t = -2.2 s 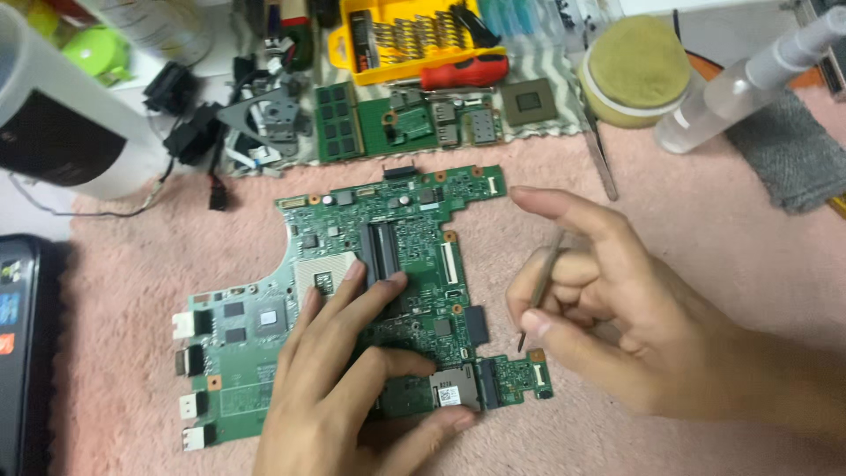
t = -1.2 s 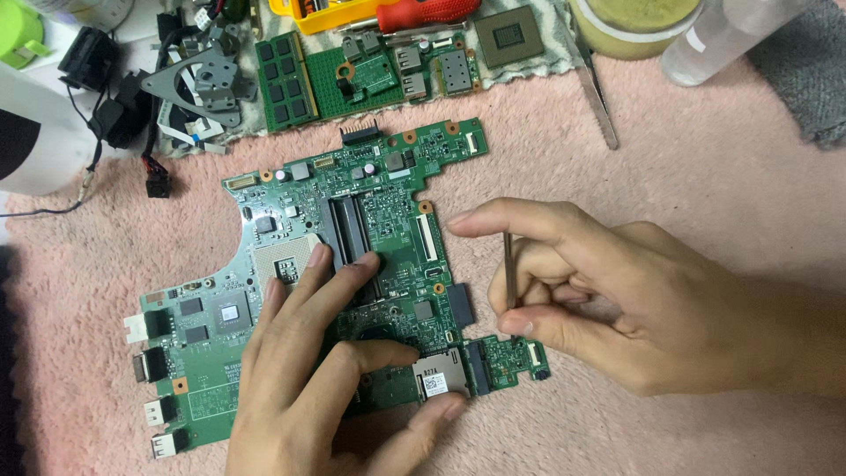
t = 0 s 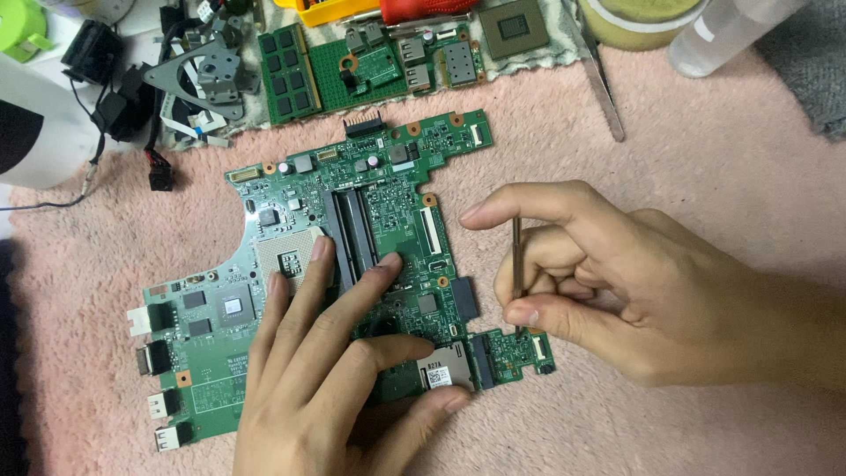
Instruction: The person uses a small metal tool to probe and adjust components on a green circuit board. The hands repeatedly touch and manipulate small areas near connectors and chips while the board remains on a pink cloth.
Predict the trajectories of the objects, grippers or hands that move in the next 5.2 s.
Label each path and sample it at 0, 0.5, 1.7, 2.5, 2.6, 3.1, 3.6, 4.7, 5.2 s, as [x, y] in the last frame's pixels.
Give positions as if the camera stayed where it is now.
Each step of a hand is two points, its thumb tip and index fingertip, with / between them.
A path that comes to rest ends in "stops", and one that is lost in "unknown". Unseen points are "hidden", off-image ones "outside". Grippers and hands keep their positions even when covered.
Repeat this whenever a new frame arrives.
small metal screwdriver tool: [517, 270] [520, 273] [536, 262] [537, 276] [538, 277] [530, 276] [522, 279] [533, 289] [532, 297]
left hand: [464, 391]/[428, 352] [460, 394]/[427, 351] [463, 389]/[417, 357] [465, 388]/[413, 360] [465, 386]/[413, 358] [464, 388]/[414, 358] [461, 387]/[420, 357] [461, 390]/[421, 350] [475, 410]/[422, 349]
right hand: [512, 323]/[470, 217] [516, 327]/[477, 233] [530, 313]/[505, 210] [539, 325]/[514, 233] [540, 325]/[514, 229] [532, 324]/[495, 218] [526, 328]/[493, 207] [534, 330]/[516, 249] [530, 336]/[513, 254]

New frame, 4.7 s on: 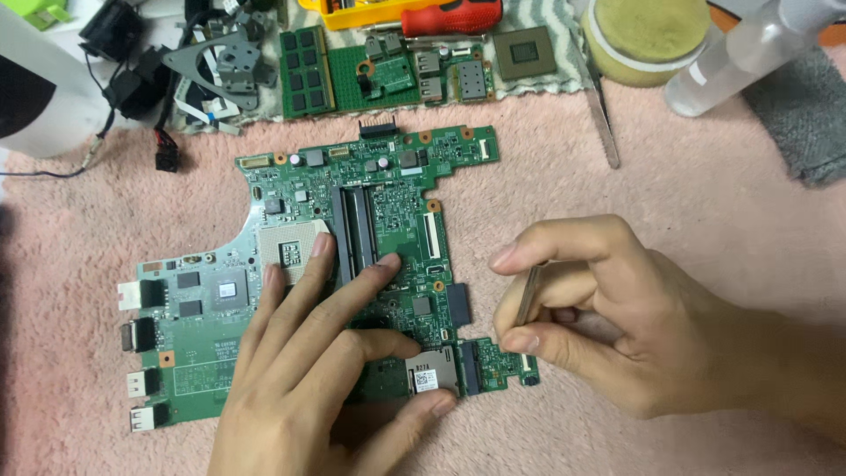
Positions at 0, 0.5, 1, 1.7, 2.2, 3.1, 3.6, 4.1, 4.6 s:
small metal screwdriver tool: [525, 303] [523, 310] [531, 335] [537, 303] [542, 277] [532, 302] stops
left hand: [447, 397]/[410, 354] [459, 417]/[412, 353] [456, 406]/[414, 354] stops
right hand: [522, 343]/[513, 262] [518, 349]/[509, 267] [520, 357]/[519, 317] [518, 390]/[515, 383] [523, 343]/[521, 255] [520, 351]/[516, 278] [516, 348]/[515, 275] [526, 352]/[518, 273] [523, 348]/[517, 273]

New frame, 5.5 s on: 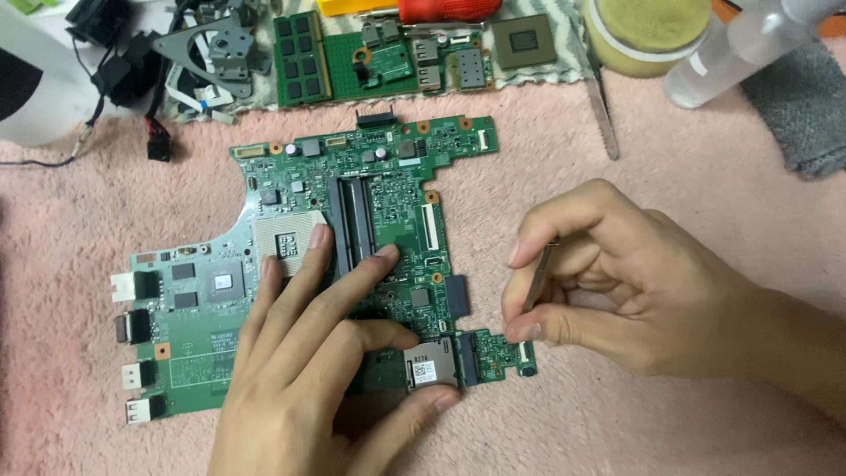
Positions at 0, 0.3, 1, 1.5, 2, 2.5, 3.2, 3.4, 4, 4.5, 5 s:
small metal screwdriver tool: [537, 282] [534, 281] [536, 277] [545, 287] [551, 293] [551, 290] [553, 275] [547, 279] [574, 328] [599, 355] [593, 360]
left hand: [452, 394]/[410, 346] [454, 396]/[409, 346] [450, 394]/[409, 346] [452, 396]/[408, 347] [451, 393]/[408, 348] [452, 396]/[409, 348] [452, 393]/[407, 349] [452, 396]/[408, 346] [449, 393]/[408, 361] [447, 381]/[395, 356] [447, 386]/[398, 354]
right hand: [524, 335]/[519, 259] [522, 333]/[519, 258] [521, 331]/[522, 252] [525, 332]/[544, 269] [523, 341]/[555, 281] [524, 337]/[547, 275] [531, 322]/[535, 251] [526, 330]/[525, 250] [528, 335]/[601, 325] [551, 339]/[639, 422] [543, 344]/[649, 417]

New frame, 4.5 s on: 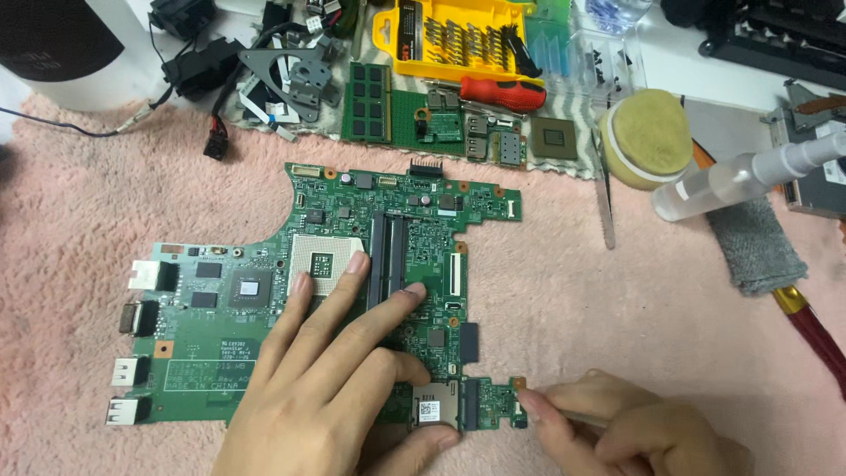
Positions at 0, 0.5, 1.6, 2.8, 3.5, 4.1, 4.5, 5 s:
small metal screwdriver tool: [582, 418] [581, 421] [593, 404] [583, 387] [537, 336] [529, 343] [532, 339] [534, 349]
right hand: [538, 396]/outside [535, 400]/outside [539, 393]/[626, 467] [527, 379]/[608, 402] [508, 378]/[550, 235] [507, 381]/[508, 293] [506, 379]/[507, 290] [507, 385]/[513, 298]

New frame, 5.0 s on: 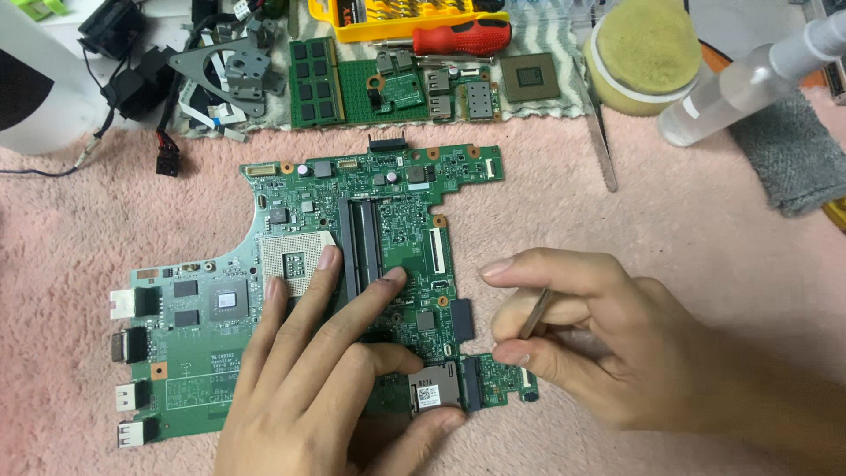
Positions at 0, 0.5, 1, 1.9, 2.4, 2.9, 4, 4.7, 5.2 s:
small metal screwdriver tool: [533, 319] [544, 330] [538, 326] [545, 326] [551, 339] [549, 331] [538, 327] [534, 327] [538, 316]
right hand: [511, 360]/[501, 269] [517, 372]/[517, 284] [515, 366]/[511, 279] [520, 366]/[516, 284] [524, 373]/[520, 303] [514, 366]/[530, 282] [517, 371]/[511, 270] [516, 377]/[503, 272] [517, 366]/[509, 261]

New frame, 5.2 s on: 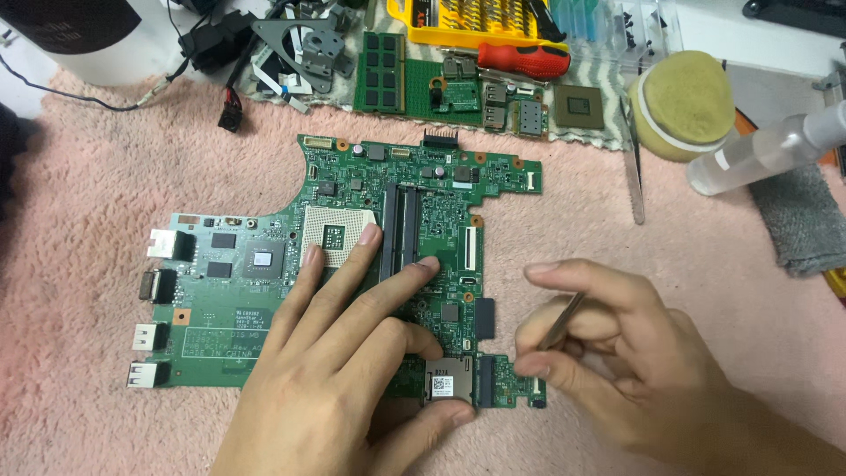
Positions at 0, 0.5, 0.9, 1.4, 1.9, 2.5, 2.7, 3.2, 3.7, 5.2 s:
small metal screwdriver tool: [558, 327] [562, 318] [559, 318] [571, 316] [580, 375] [603, 402] [594, 404] [616, 342] [615, 337] [605, 405]
left hand: [474, 407]/[427, 363] [474, 406]/[427, 362] [473, 404]/[427, 362] [473, 405]/[431, 363] [478, 405]/[428, 362] [476, 407]/[423, 368] [475, 407]/[423, 367] [475, 402]/[428, 364] [476, 402]/[433, 366] [491, 400]/[432, 365]
right hand: [529, 373]/[539, 270] [536, 361]/[546, 261] [531, 362]/[540, 260] [533, 361]/[558, 259] [532, 376]/[632, 406] [546, 373]/[553, 406] [533, 383]/[625, 451] [572, 354]/[643, 334] [545, 372]/[610, 307] [551, 383]/[603, 436]

